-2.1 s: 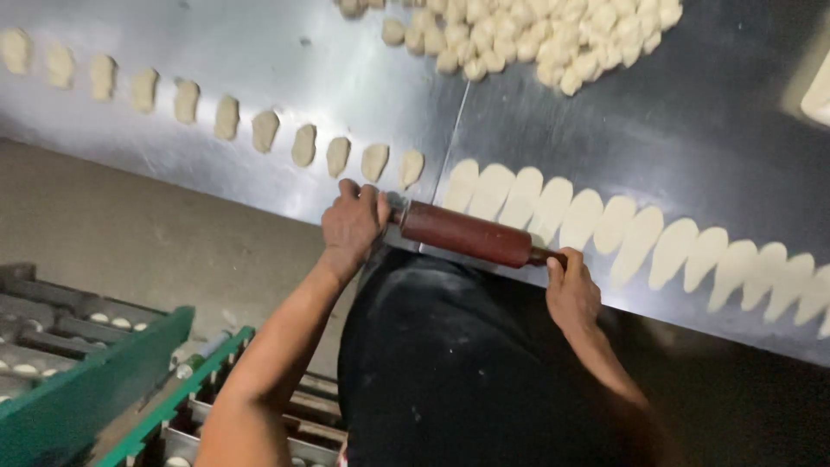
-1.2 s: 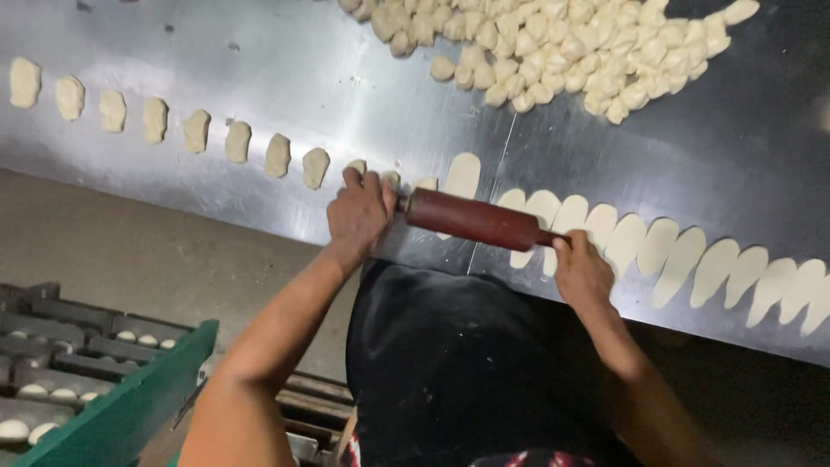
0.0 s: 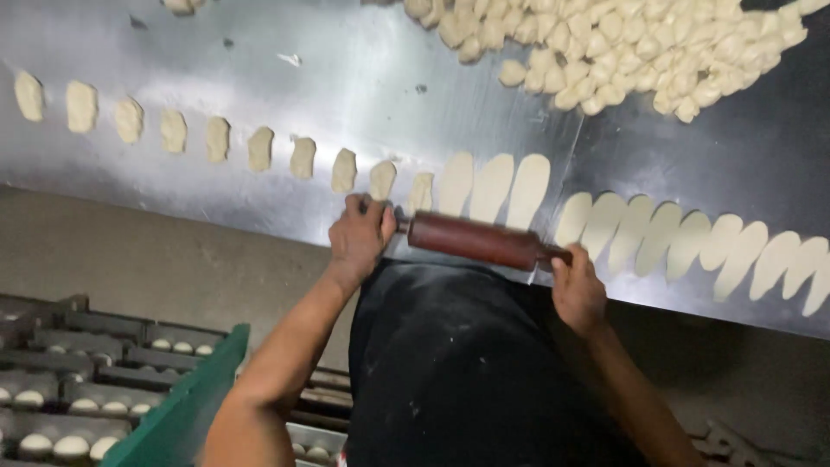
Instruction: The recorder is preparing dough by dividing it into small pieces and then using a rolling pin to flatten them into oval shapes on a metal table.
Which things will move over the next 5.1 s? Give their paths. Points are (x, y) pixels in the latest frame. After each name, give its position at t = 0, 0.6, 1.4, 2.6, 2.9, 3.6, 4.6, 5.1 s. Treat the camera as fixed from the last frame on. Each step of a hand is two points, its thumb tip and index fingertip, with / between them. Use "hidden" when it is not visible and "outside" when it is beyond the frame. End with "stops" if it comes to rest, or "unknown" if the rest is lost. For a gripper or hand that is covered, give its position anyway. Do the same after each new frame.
dark red rolling pin: (473, 241) (446, 238) (385, 227) (323, 138) (280, 184) (216, 165) (163, 101) (143, 115)
left hand: (389, 210)/(381, 206) (358, 213)/(350, 209) (292, 196)/(285, 194) (226, 100)/(218, 106) (180, 149)/(175, 151) (116, 128)/(112, 126) (47, 50)/(37, 63) (31, 58)/(26, 60)
right hand: (559, 259)/(571, 245) (532, 252)/(546, 236) (476, 245)/(489, 233) (418, 156)/(428, 153) (374, 196)/(393, 185) (314, 179)/(334, 166) (265, 110)/(292, 124) (241, 116)/(265, 136)

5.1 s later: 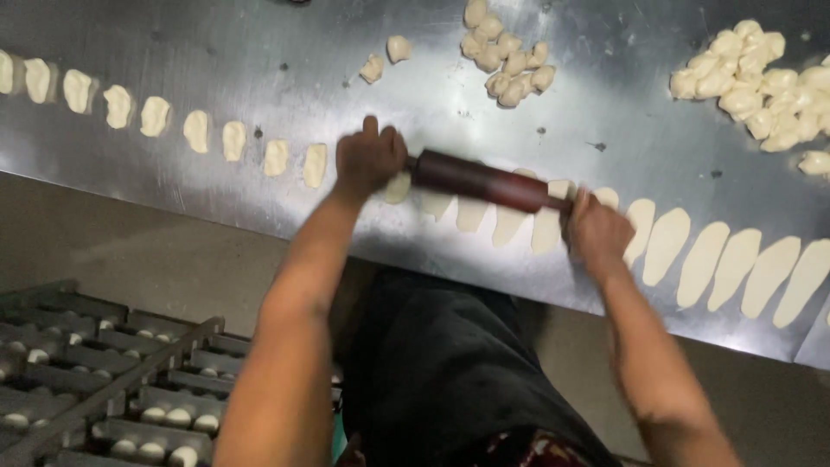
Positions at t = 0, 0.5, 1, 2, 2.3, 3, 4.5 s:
dark red rolling pin: (480, 182) (437, 206) (395, 207) (327, 147) (305, 178) (268, 152) (168, 124)
left hand: (393, 133)/(384, 133) (349, 179)/(345, 173) (313, 170)/(301, 167) (236, 107)/(224, 104) (217, 155)/(209, 152) (173, 118)/(164, 118) (89, 79)/(79, 82)
right hand: (579, 185)/(584, 200) (528, 226)/(544, 218) (482, 240)/(497, 230) (426, 158)/(439, 173) (395, 196)/(411, 186) (359, 172)/(378, 172) (245, 144)/(268, 144)

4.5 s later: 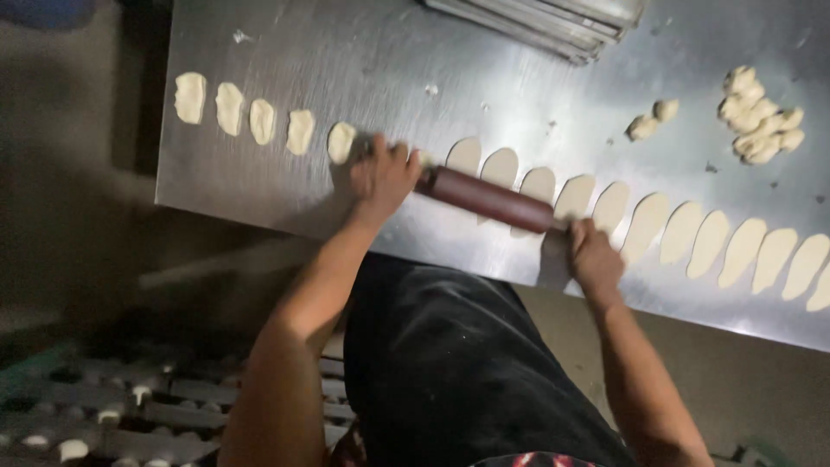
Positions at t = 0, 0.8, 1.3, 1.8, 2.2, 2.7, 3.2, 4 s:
dark red rolling pin: (492, 201) (445, 204) (425, 101) (361, 134) (314, 156) (316, 72) (273, 106) (244, 60)
left hand: (416, 157)/(400, 159) (359, 174)/(348, 174) (335, 68)/(327, 81) (284, 99)/(270, 97) (250, 133)/(237, 127) (223, 21)/(217, 30) (187, 57)/(183, 57) (157, 9)/(154, 30)
right hand: (579, 224)/(582, 221) (529, 229)/(539, 223) (525, 132)/(535, 134) (466, 164)/(473, 177) (415, 200)/(435, 196) (425, 133)/(442, 143) (394, 136)/(405, 155) (364, 108)/(381, 130)

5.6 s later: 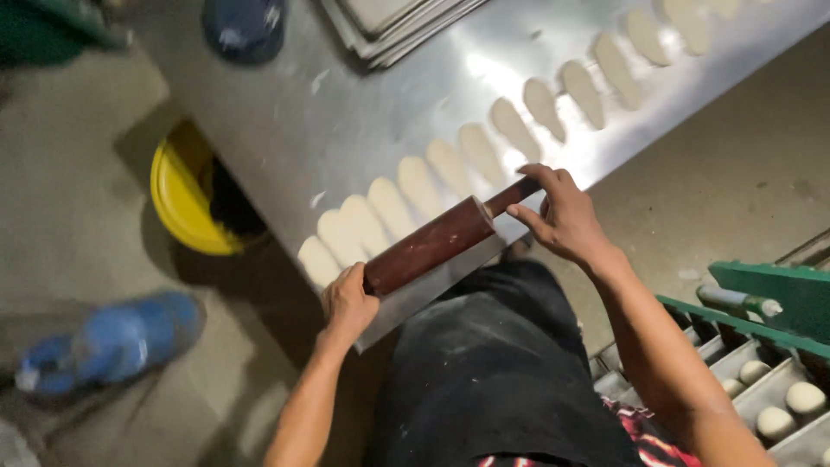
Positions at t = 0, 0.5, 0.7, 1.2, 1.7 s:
dark red rolling pin: (429, 245) (560, 28) outside outside hidden
left hand: (365, 288)/(365, 277) (515, 107)/(500, 98) (559, 66)/(556, 39) outside outside
right hand: (512, 215)/(524, 172) (685, 279)/(690, 267) (690, 356)/(685, 366) (715, 324)/(706, 327) outside

